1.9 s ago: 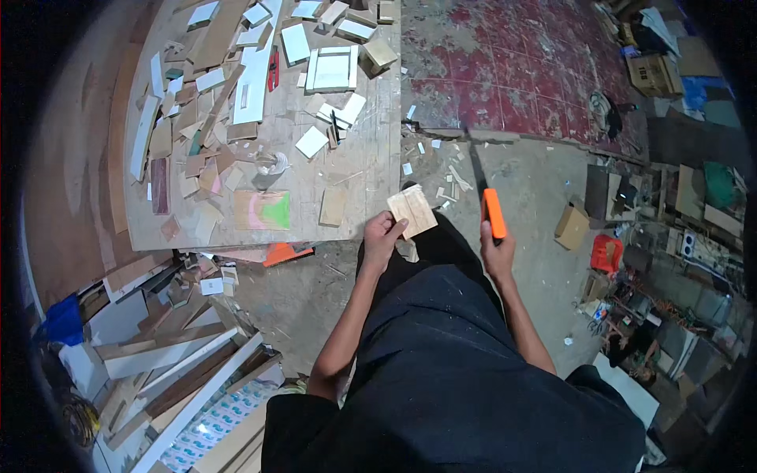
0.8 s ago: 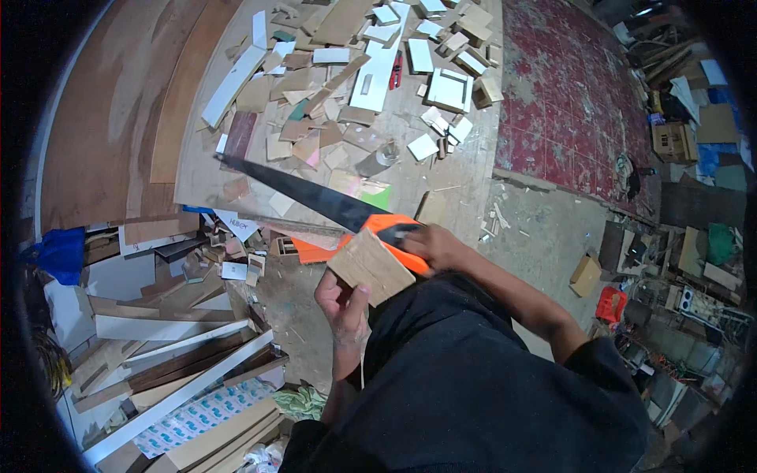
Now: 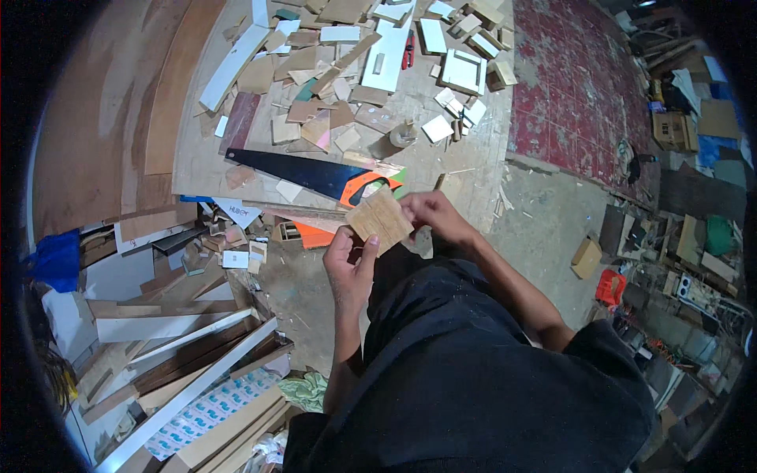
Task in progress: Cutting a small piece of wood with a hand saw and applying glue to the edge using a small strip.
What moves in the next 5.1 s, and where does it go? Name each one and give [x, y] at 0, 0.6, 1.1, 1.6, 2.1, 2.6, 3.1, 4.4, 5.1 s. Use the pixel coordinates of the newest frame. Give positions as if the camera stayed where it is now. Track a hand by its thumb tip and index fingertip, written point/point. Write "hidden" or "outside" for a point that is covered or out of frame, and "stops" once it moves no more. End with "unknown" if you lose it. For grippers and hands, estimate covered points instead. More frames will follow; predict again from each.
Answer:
small plywood piece: [380, 221] [447, 240] [464, 214] [470, 195] [465, 209] [467, 206] [480, 209] [475, 151] [487, 152]
narrow plywood strip: hidden hidden [500, 203] [478, 181] [511, 177] [511, 177] [511, 177] [524, 207] [532, 222]
left hand: [375, 236]/[369, 225] [454, 243]/[458, 238] [481, 229]/[477, 218] [486, 215]/[480, 199] [492, 214]/[483, 203] [496, 211]/[487, 201] [481, 209]/[494, 193] [481, 159]/[471, 135] [533, 212]/[525, 207]
right hand: [403, 212]/[399, 219] [465, 221]/[468, 238] [504, 202]/[505, 223] [479, 185]/[478, 195] [506, 209]/[500, 198] [506, 201]/[502, 203] [512, 207]/[506, 201] [535, 208]/[533, 205] [549, 210]/[544, 201]

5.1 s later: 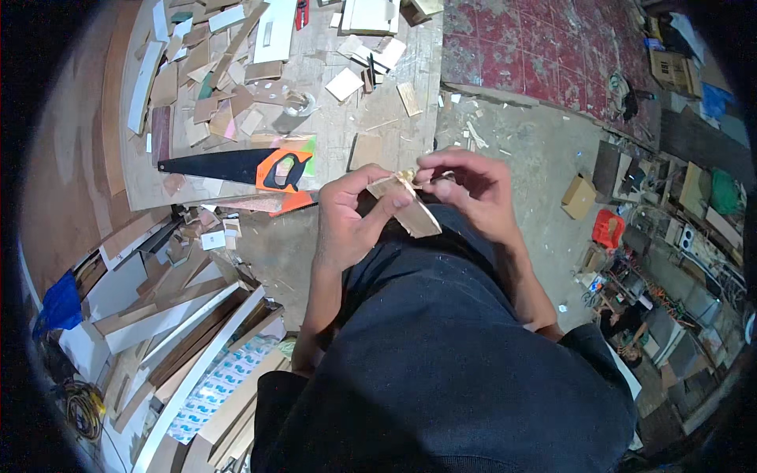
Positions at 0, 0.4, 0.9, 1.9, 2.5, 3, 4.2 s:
hand saw with orange handle: [241, 167] [241, 167] [232, 171] [343, 210] [495, 145] [491, 125] [475, 118]
narrow plywood strip: [406, 206] [385, 231] [293, 258] [318, 293] [423, 137] stops
left hand: [406, 193]/[401, 183] [390, 222]/[385, 214] [279, 242]/[286, 227] [317, 276]/[323, 263] [434, 137]/[425, 136] [426, 133]/[416, 125] [429, 155]/[426, 126]
right hand: [431, 187]/[427, 174] [401, 203]/[397, 196] [302, 193]/[293, 182] [367, 225]/[369, 218] [497, 178]/[500, 185] [480, 164]/[485, 167] [466, 147]/[472, 148]

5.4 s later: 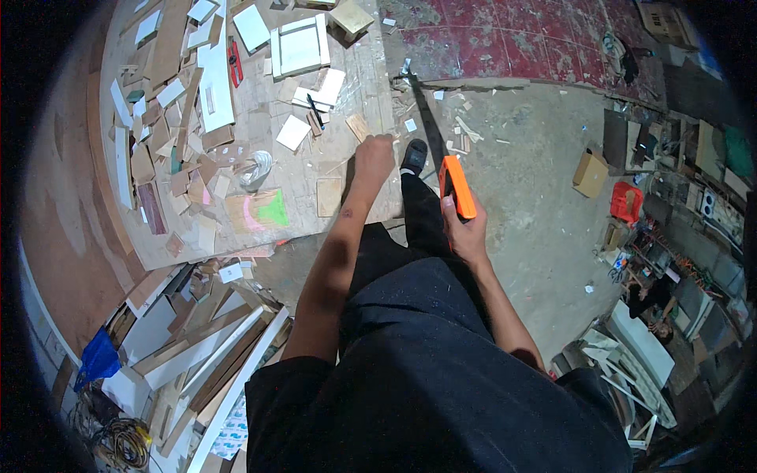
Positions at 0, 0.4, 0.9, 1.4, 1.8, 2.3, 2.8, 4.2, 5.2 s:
hand saw with orange handle: [442, 154] [425, 156] [422, 156] [419, 144] stops
narrow plywood strip: hidden [395, 131] hidden hidden hidden hidden hidden hidden [397, 149]
left hand: [391, 147]/[387, 146] [394, 135]/[392, 135] [390, 139]/[393, 136] [396, 135]/[395, 134] [395, 134]/[393, 135] [396, 131]/[396, 128] [399, 136]/[398, 135] [387, 138]/[385, 136] [397, 166]/[378, 141]
right hand: [446, 200]/[446, 197] [431, 207]/[431, 204] [427, 199]/[426, 200] [424, 184]/[422, 185] [427, 152]/[430, 165] [425, 151]/[427, 163] [420, 153]/[423, 168] [435, 142]/[438, 160] [411, 153]/[414, 160]

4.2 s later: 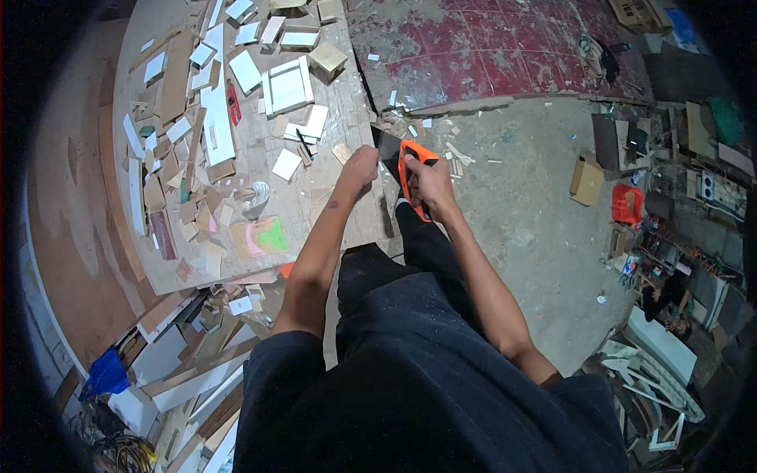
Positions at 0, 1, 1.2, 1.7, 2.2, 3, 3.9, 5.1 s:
hand saw with orange handle: [400, 160] [405, 162] [408, 167] [407, 177] [426, 185] [398, 173] [393, 175] [394, 180]
narrow plywood strip: hidden [385, 174] [396, 176] [397, 197] [382, 190] [386, 182] [392, 187] hidden
left hand: [375, 165]/[373, 164] [386, 191]/[366, 168] [396, 198]/[378, 172] [390, 194]/[386, 202] [385, 183]/[373, 189] [386, 197]/[382, 178] [390, 209]/[388, 182] [388, 198]/[386, 173]
right hand: [409, 160]/[413, 176] [395, 176]/[400, 182] [392, 181]/[397, 184] [405, 200]/[408, 199] [418, 193]/[423, 204] [409, 180]/[413, 197] [396, 183]/[401, 198] [391, 174]/[397, 186]

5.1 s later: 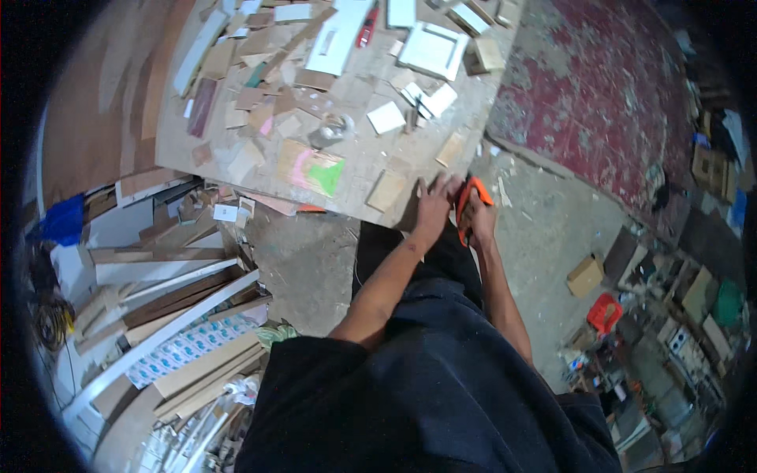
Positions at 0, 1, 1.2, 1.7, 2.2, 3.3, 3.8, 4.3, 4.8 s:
hand saw with orange handle: [468, 193] [478, 190] [475, 188] [474, 192] [474, 190] [468, 301] [266, 202] [273, 168] [274, 177]
narrow plywood strip: hidden hidden hidden hidden hidden [314, 264] [245, 296] [267, 281] [374, 234]
right hand: [469, 187]/[468, 199] [493, 191]/[491, 212] [485, 188]/[483, 209] [488, 193]/[486, 212] [489, 190]/[488, 207] [460, 338]/[475, 337] [335, 259]/[344, 242] [330, 212]/[322, 199] [380, 227]/[379, 215]

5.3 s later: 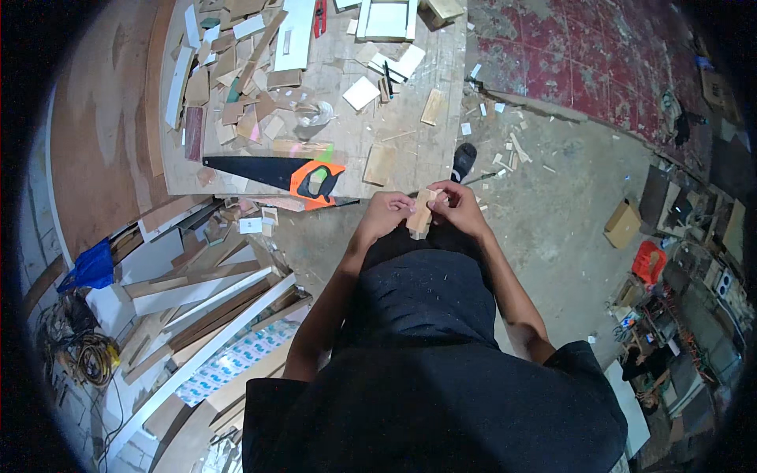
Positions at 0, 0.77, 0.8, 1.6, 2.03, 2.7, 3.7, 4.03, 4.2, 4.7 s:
narrow plywood strip: [422, 212] [407, 177] [407, 177] [410, 167] stops
left hand: [415, 208]/[414, 205] [413, 187]/[410, 190] [414, 187]/[412, 190] [381, 166]/[370, 157] [385, 164]/[377, 156] stops
right hand: [431, 202]/[431, 191] [414, 198]/[420, 199] [413, 199]/[419, 200] [411, 167]/[419, 167] stops

